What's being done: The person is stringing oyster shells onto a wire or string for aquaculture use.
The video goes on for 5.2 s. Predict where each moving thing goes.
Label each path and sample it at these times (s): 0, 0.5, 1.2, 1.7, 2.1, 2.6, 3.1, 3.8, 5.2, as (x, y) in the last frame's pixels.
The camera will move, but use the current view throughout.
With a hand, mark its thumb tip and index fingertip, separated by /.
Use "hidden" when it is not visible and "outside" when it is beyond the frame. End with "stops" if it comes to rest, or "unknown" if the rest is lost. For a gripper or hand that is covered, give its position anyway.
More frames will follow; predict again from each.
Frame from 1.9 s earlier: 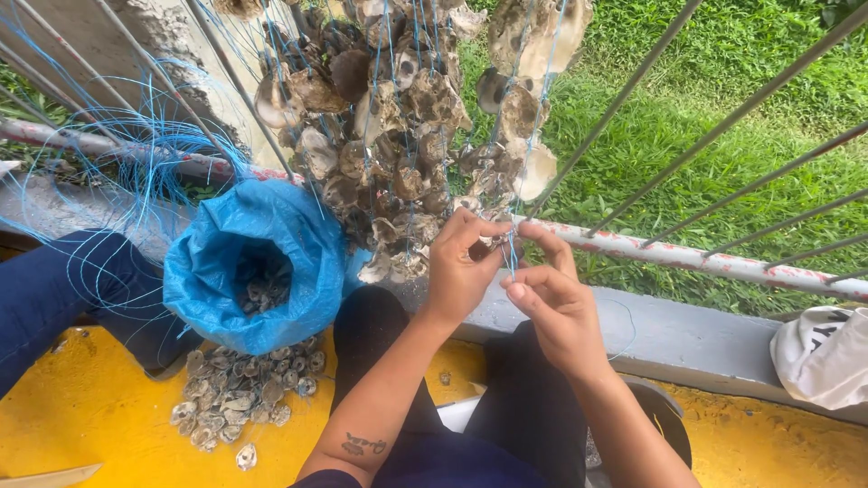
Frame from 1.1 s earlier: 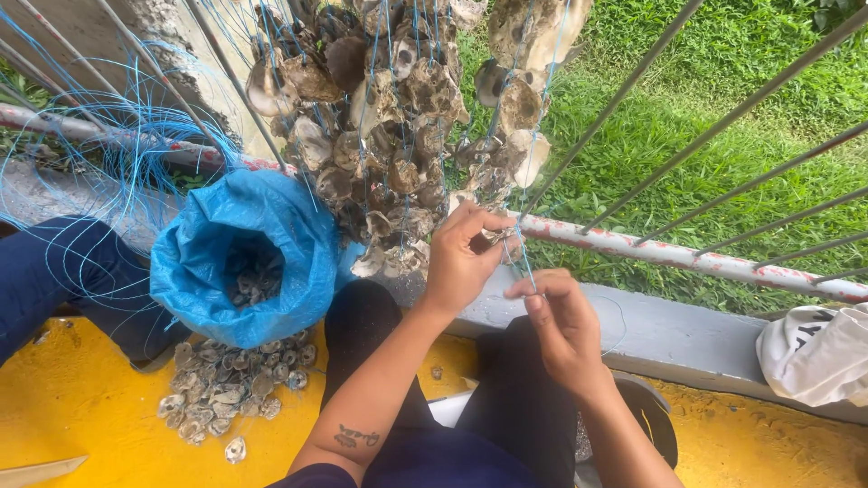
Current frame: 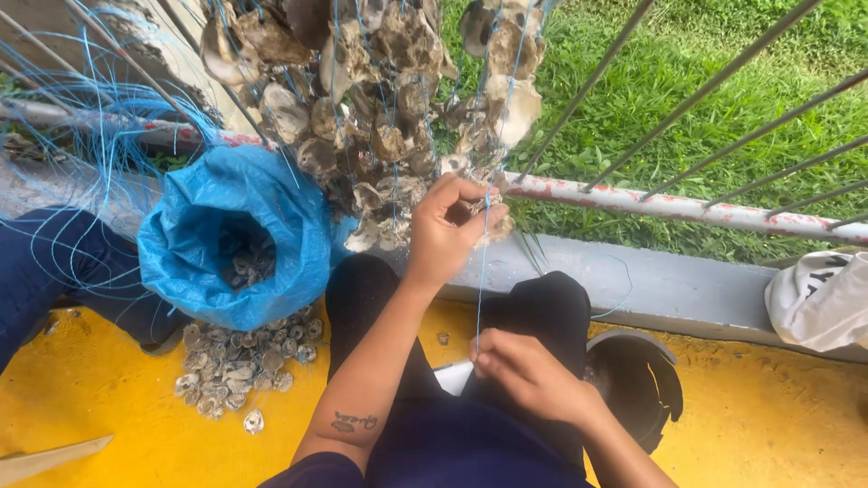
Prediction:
blue string threaded with oyster shells: (502, 119) (503, 120) (505, 116) (497, 98) (490, 89) (488, 87) (503, 67) (525, 73) (531, 70)
left hand: (502, 211)/(491, 200) (507, 217)/(496, 203) (514, 228)/(504, 211) (492, 200)/(476, 163) (500, 232)/(504, 213) (484, 232)/(479, 230) (421, 227)/(411, 206) (275, 246)/(271, 245) (278, 204)/(270, 206)
right hand: (481, 359)/(479, 360) (486, 358)/(477, 356) (492, 383)/(486, 385) (497, 332)/(489, 331) (529, 249)/(522, 244) (515, 230)/(504, 211) (572, 209)/(554, 209) (551, 227)/(540, 225) (547, 218)/(535, 215)

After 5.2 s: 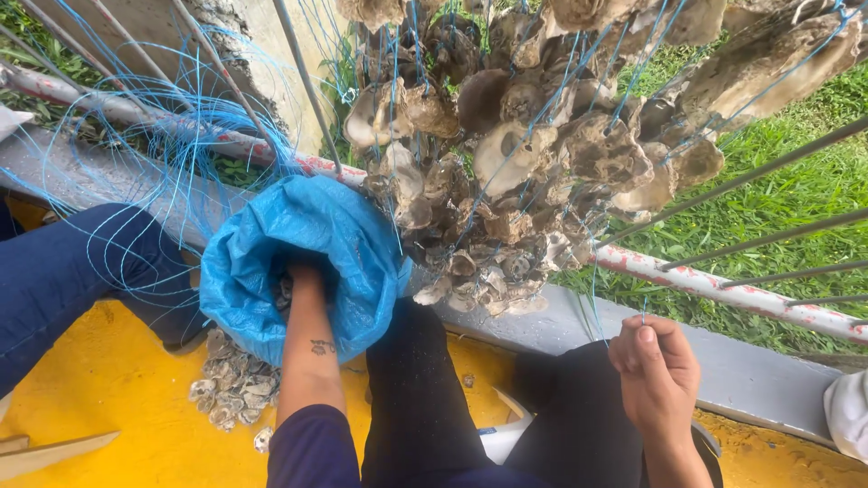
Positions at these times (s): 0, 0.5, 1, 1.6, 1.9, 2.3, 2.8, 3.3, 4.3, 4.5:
blue string threaded with oyster shells: (654, 169) (654, 160) (637, 179) (643, 203) (653, 209) (653, 211) (645, 208) (634, 203) (624, 195) (619, 191)
small whitish oyster shell: hidden hidden (393, 295) (600, 330) (606, 330) (606, 336) (642, 374) (612, 359) (568, 338) (566, 337)
left hand: (318, 230)/(308, 228) (289, 251)/(276, 250) (380, 291)/(380, 288) (588, 327)/(589, 309) (599, 333)/(603, 312) (599, 336)/(602, 316) (626, 363)/(607, 344) (627, 382)/(593, 346) (574, 341)/(575, 326) (572, 341)/(574, 328)
right hand: (647, 335)/(632, 327) (679, 359)/(665, 352) (648, 375)/(633, 362) (665, 386)/(661, 377) (678, 390)/(677, 383) (677, 389)/(676, 382) (659, 383)/(655, 350) (621, 380)/(623, 376) (598, 351)/(605, 333) (601, 338)/(611, 330)

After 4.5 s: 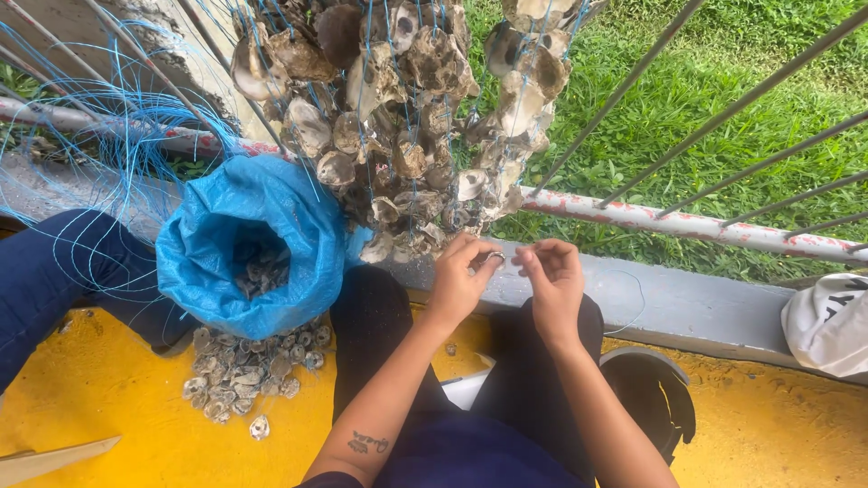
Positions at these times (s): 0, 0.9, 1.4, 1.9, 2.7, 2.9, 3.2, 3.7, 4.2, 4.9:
small whitish oyster shell: (494, 258) (488, 260) (477, 260) (495, 272) (496, 270) (496, 270) (500, 272) (498, 272) (499, 269) (475, 258)
left hand: (500, 261)/(499, 248) (490, 264)/(488, 250) (480, 271)/(484, 257) (498, 275)/(496, 261) (499, 275)/(498, 262) (499, 273)/(499, 262) (498, 272)/(498, 260) (495, 273)/(495, 264) (494, 280)/(492, 264) (482, 259)/(482, 256)
right hand: (526, 255)/(536, 248) (519, 248)/(522, 239) (512, 247)/(503, 228) (517, 254)/(502, 238) (515, 281)/(516, 280) (514, 302)/(516, 302) (501, 317)/(498, 308) (502, 338)/(494, 328) (506, 328)/(501, 325) (510, 279)/(506, 270)

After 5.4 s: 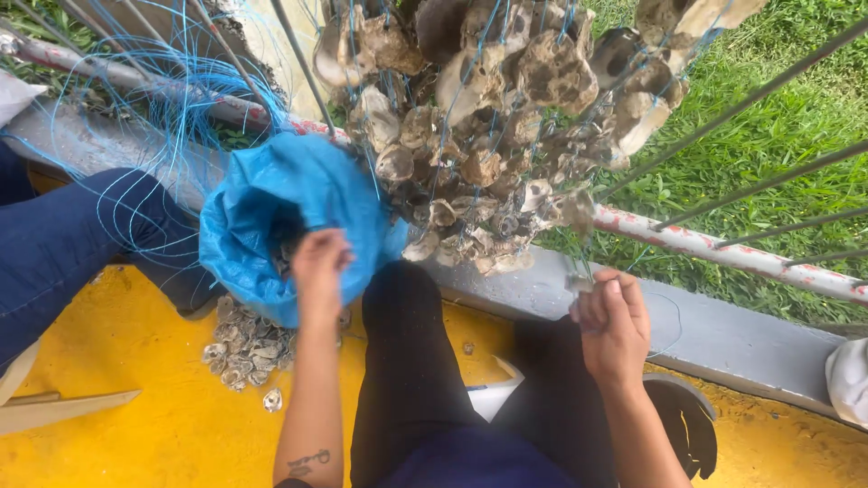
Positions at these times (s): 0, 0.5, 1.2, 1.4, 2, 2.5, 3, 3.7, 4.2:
blue string threaded with oyster shells: (635, 119) (650, 115) (650, 110) (634, 104) (630, 122) (627, 131) (625, 131) (612, 131) (609, 135)
small whitish oyster shell: (580, 283) (608, 270) (619, 259) stops
larger white oyster shell: hidden hidden hidden (256, 224) (454, 222) (572, 285) (588, 289) (562, 283) (552, 287)
left hand: (342, 238)/(342, 235) (300, 216)/(299, 217) (304, 215)/(290, 200) (253, 241)/(247, 231) (436, 243)/(420, 210) (552, 311)/(551, 263) (570, 316)/(575, 298) (562, 321)/(576, 315) (564, 327)/(563, 314)
right hand: (611, 287)/(602, 277) (638, 291)/(626, 280) (624, 285)/(615, 275) (617, 286)/(611, 271) (615, 312)/(618, 303) (608, 322)/(611, 313) (595, 324)/(597, 316) (580, 314)/(570, 312) (570, 314)/(568, 315)

